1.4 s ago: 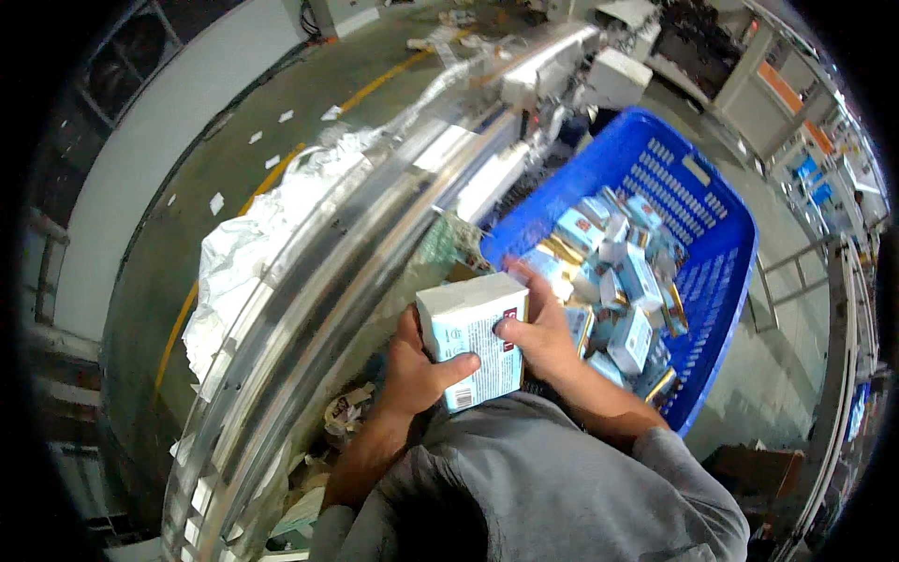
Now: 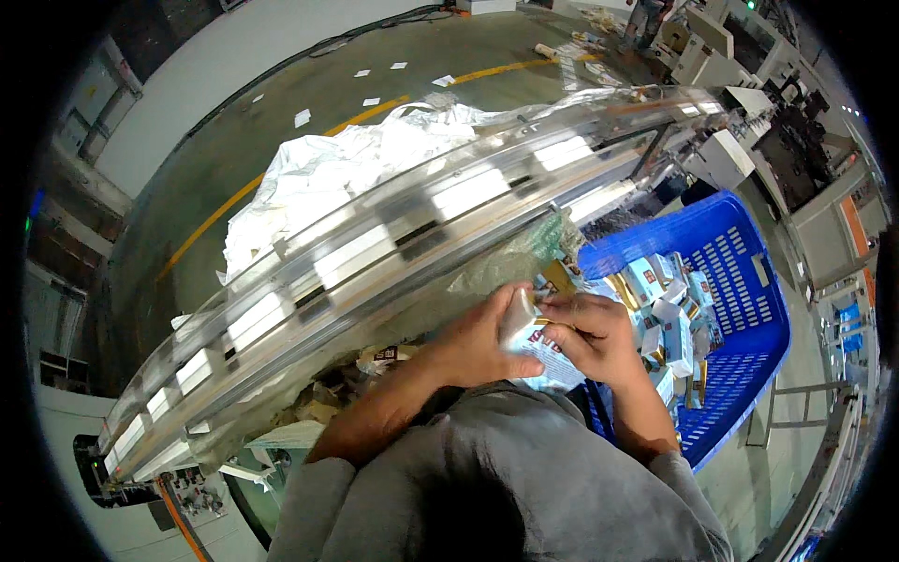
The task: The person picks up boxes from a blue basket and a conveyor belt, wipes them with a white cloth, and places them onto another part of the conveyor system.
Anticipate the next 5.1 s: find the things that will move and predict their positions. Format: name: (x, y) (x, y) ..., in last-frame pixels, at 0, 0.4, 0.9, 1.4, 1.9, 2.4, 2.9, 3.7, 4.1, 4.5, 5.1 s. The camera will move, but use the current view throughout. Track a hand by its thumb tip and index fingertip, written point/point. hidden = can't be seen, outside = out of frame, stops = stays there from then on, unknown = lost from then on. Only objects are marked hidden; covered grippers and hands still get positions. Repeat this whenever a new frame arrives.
white tissue stack: (538, 344) (473, 344) (523, 326) (640, 326) (552, 342) (215, 312) hidden hidden hidden hidden hidden
light blue plastic wrapper: (548, 354) (571, 310) (533, 308) (510, 307) (541, 295) (541, 295) hidden hidden hidden hidden hidden
light blue tissue pack: hidden hidden hidden hidden hidden (590, 370) (598, 335) (565, 365) (563, 271) (532, 339) (327, 287)
blue and gold plastic wrapper: hidden hidden hidden hidden hidden (587, 371) (582, 347) (558, 363) (561, 282) (537, 346) (498, 313)
left hand: (532, 362)/(517, 286) (431, 351)/(442, 321) (491, 337)/(478, 292) (501, 320)/(506, 305) (522, 359)/(525, 296) (183, 312)/(193, 311) (396, 316)/(395, 261) (565, 367)/(575, 336) (578, 418)/(576, 377) (527, 345)/(499, 277) (311, 290)/(295, 314)
right hand: (545, 332)/(543, 312) (621, 245)/(610, 250) (568, 333)/(556, 266) (680, 339)/(660, 317) (570, 347)/(585, 296) (599, 362)/(612, 362) (624, 340)/(634, 276) (609, 360)/(576, 324) (570, 286)/(599, 245) (559, 305)/(558, 296) (565, 293)/(569, 295)

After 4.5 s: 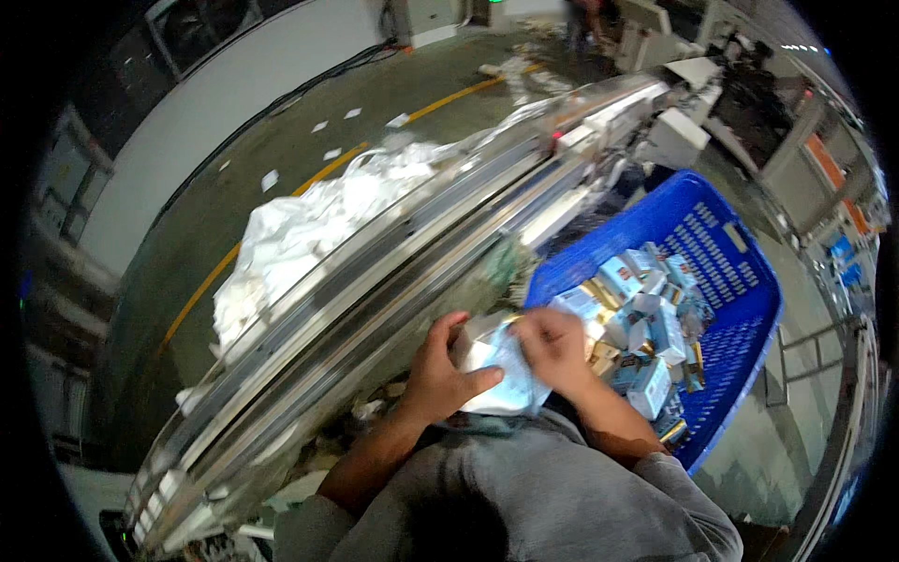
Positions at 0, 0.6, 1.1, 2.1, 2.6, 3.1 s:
light blue tissue pack: (499, 368) (313, 347) hidden hidden hidden hidden
blue and gold plastic wrapper: (508, 372) (473, 346) (473, 346) (473, 346) hidden hidden
light blue tissue pack: (577, 306) (588, 303) (598, 299) (421, 297) (451, 356) (475, 328)
left hand: (495, 374)/(459, 315) (298, 352)/(288, 376) (470, 360)/(460, 331) (436, 337)/(401, 293) (438, 385)/(419, 326) (451, 346)/(434, 298)
right hand: (517, 331)/(515, 323) (533, 315)/(539, 316) (599, 314)/(605, 290) (445, 439)/(429, 409) (500, 387)/(472, 314) (471, 375)/(476, 359)

